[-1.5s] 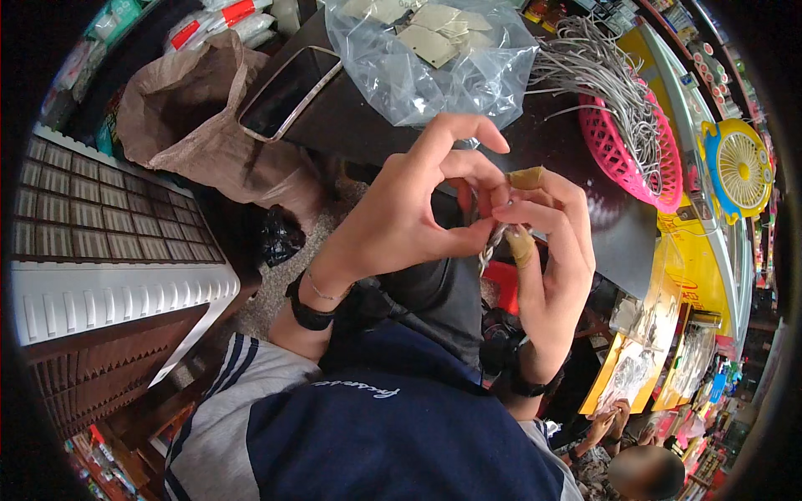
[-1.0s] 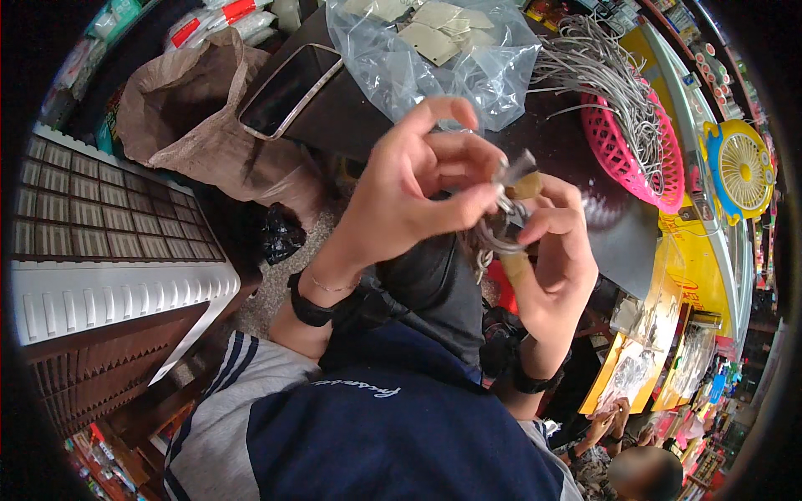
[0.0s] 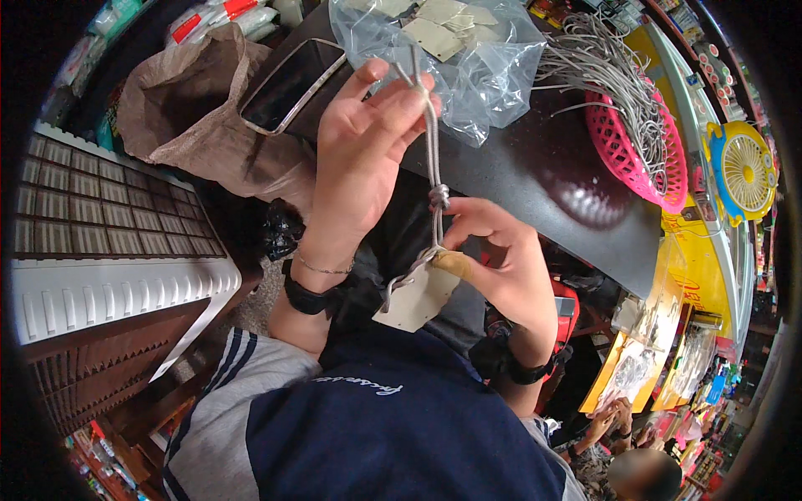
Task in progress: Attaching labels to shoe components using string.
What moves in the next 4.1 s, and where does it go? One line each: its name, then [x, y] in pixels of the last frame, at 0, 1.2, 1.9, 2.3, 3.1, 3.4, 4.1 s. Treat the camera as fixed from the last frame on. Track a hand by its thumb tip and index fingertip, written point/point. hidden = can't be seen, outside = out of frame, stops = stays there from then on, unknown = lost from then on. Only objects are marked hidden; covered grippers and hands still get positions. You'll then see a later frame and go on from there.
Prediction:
beige tag assembly with knotted gray cord: [420, 292] [634, 316] hidden hidden hidden hidden hidden
pale beige perforated patch: [434, 38] [434, 38] [434, 38] [434, 38] [436, 40] [437, 42] [472, 17]
left hand: [405, 95]/[385, 64] [362, 100]/[357, 76] [378, 93]/[376, 77] [390, 106]/[389, 92] [462, 74]/[432, 25] [452, 67]/[422, 25] [493, 52]/outside
right hand: [444, 257]/[448, 233] [667, 305]/[655, 301] [689, 279]/[693, 274] [668, 159]/[665, 144] [660, 136]/[654, 133] [664, 127]/[658, 127] [707, 139]/[698, 134]

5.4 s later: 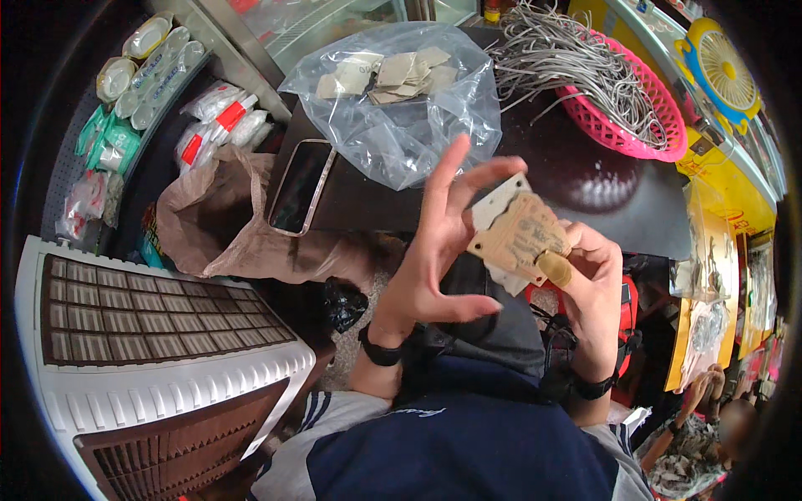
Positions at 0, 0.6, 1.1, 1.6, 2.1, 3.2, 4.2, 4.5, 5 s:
pale beige perforated patch: [496, 215] [488, 222] [489, 219] [484, 209] [498, 206] [497, 229] [495, 205] [491, 195] [461, 180]
brown printed paper label: [521, 238] [582, 207] [565, 211] [502, 231] [507, 236] [502, 231] [496, 204] [492, 195] [458, 178]
left hand: [507, 312]/[468, 139] [498, 277]/[468, 181] [506, 267]/[480, 185] [516, 272]/[488, 196] [507, 286]/[492, 193] [509, 291]/[491, 187] [501, 231]/[475, 157] [490, 204]/[468, 155] [444, 188]/[442, 165]
right hand: [545, 265]/[552, 262] [583, 236]/[602, 195] [589, 238]/[593, 214] [541, 245]/[551, 232] [534, 274]/[533, 236] [525, 281]/[516, 240] [513, 260]/[514, 217] [507, 248]/[509, 206] [554, 156]/[539, 118]

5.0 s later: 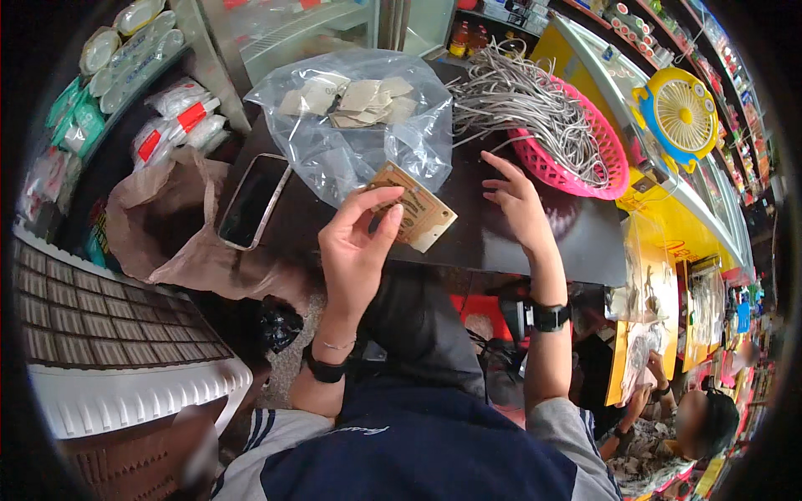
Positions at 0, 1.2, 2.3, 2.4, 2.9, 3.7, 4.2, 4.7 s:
pale beige perforated patch: [414, 209] [408, 223] [427, 236] [424, 234] [405, 212] [360, 202] [350, 228] [240, 205]
brown printed paper label: [411, 207] [402, 215] [422, 228] [418, 226] [402, 210] [358, 197] [348, 228] [238, 203]
gray cord: hidden [511, 196] [485, 194] [491, 198] [452, 193] [404, 210] [423, 273] [343, 250]
left hand: [398, 215]/[398, 193] [420, 231]/[412, 201] [445, 255]/[435, 217] [443, 252]/[433, 215] [427, 235]/[417, 204] [382, 220]/[364, 189] [378, 258]/[373, 242] [254, 199]/[234, 179]
right hand: [500, 191]/[490, 156] [475, 248]/[473, 229] [464, 260]/[460, 244] [463, 260]/[460, 240] [457, 267]/[456, 252] [423, 330]/[435, 291] [424, 306]/[421, 292] [435, 302]/[433, 327]

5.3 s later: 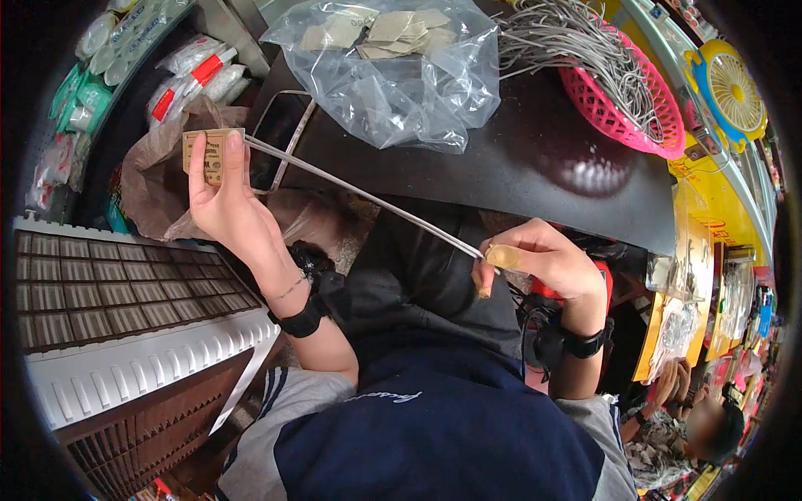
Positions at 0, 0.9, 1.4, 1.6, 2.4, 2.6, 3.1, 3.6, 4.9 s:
pale beige perforated patch: [218, 158] [270, 137] [423, 154] [445, 183] [413, 163] [413, 169] [486, 235] [497, 226] [513, 166]
brown printed paper label: [215, 157] [266, 135] [415, 144] [443, 169] [410, 149] [411, 154] [491, 229] [500, 220] [482, 205]
gray cord: [366, 195] [364, 193] [486, 192] [491, 204] [509, 187] [525, 184] [557, 192] [541, 186] [530, 245]
left hand: [234, 140]/[207, 134] [289, 131]/[257, 114] [447, 176]/[428, 133] [462, 199]/[459, 166] [448, 187]/[418, 111] [447, 196]/[409, 101] [486, 290]/[503, 177] [495, 273]/[521, 180] [486, 273]/[477, 157]
right hand: [493, 258]/[484, 282] [499, 266]/[490, 238] [503, 220]/[492, 192] [515, 212]/[505, 187] [641, 236]/[616, 248] [711, 242]/[697, 235] [548, 245]/[554, 161] [543, 203]/[536, 166] [556, 220]/[562, 202]

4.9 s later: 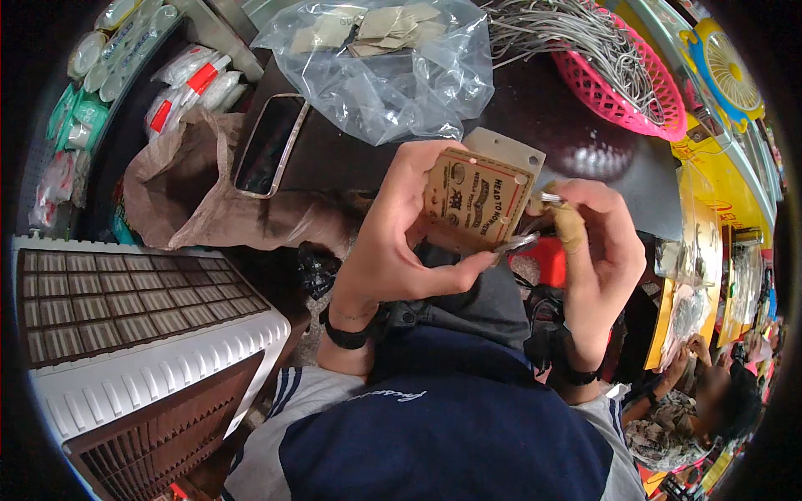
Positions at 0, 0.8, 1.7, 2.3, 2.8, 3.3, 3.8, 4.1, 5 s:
pale beige perforated patch: [505, 155] [517, 165] [512, 161] [511, 170] [504, 172] [479, 154] [455, 188] [413, 162] [488, 134]
brown printed paper label: [475, 198] [474, 212] [467, 207] [486, 222] [523, 244] [481, 196] [452, 177] [405, 151] [486, 181]
gray cord: [528, 237] [521, 261] [522, 253] [508, 257] [543, 215] [569, 182] [508, 158] [491, 190] [518, 196]
left hand: [485, 267]/[466, 148] [495, 275]/[457, 162] [489, 269]/[452, 162] [491, 268]/[487, 183] [505, 266]/[529, 222] [469, 225]/[485, 167] [471, 233]/[444, 134] [440, 209]/[400, 116] [498, 232]/[473, 137]
right hand: [555, 209]/[560, 190] [536, 233]/[531, 212] [538, 220]/[548, 194] [537, 239]/[528, 212] [542, 232]/[529, 206] [713, 199]/[706, 167] [569, 204]/[572, 171] [571, 218]/[569, 218] [527, 211]/[533, 192]

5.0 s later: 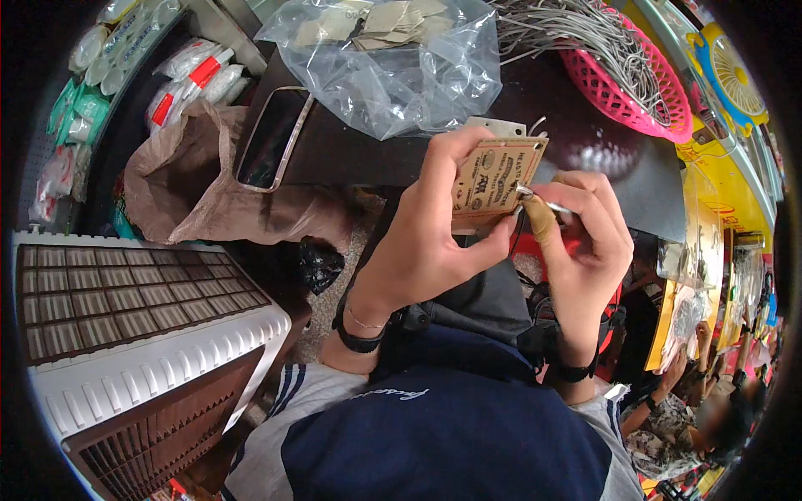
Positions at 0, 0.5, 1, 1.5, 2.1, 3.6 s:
pale beige perforated patch: [499, 132] [502, 143] [498, 138] [519, 151] [534, 172] [518, 206]
brown printed paper label: [496, 178] [522, 190] [520, 191] [523, 212] [529, 215] [512, 225]
gray cord: [528, 194] [555, 222] [542, 141] [556, 160] [543, 248] [554, 187]
left hand: [507, 230]/[484, 133] [518, 226]/[519, 155] [512, 218]/[520, 159] [514, 231]/[539, 180] [514, 249]/[527, 188] [504, 274]/[531, 190]
right hand: [536, 210]/[543, 190] [538, 218]/[553, 199] [542, 208]/[548, 191] [540, 217]/[536, 193] [566, 217]/[557, 204] [570, 199]/[571, 178]

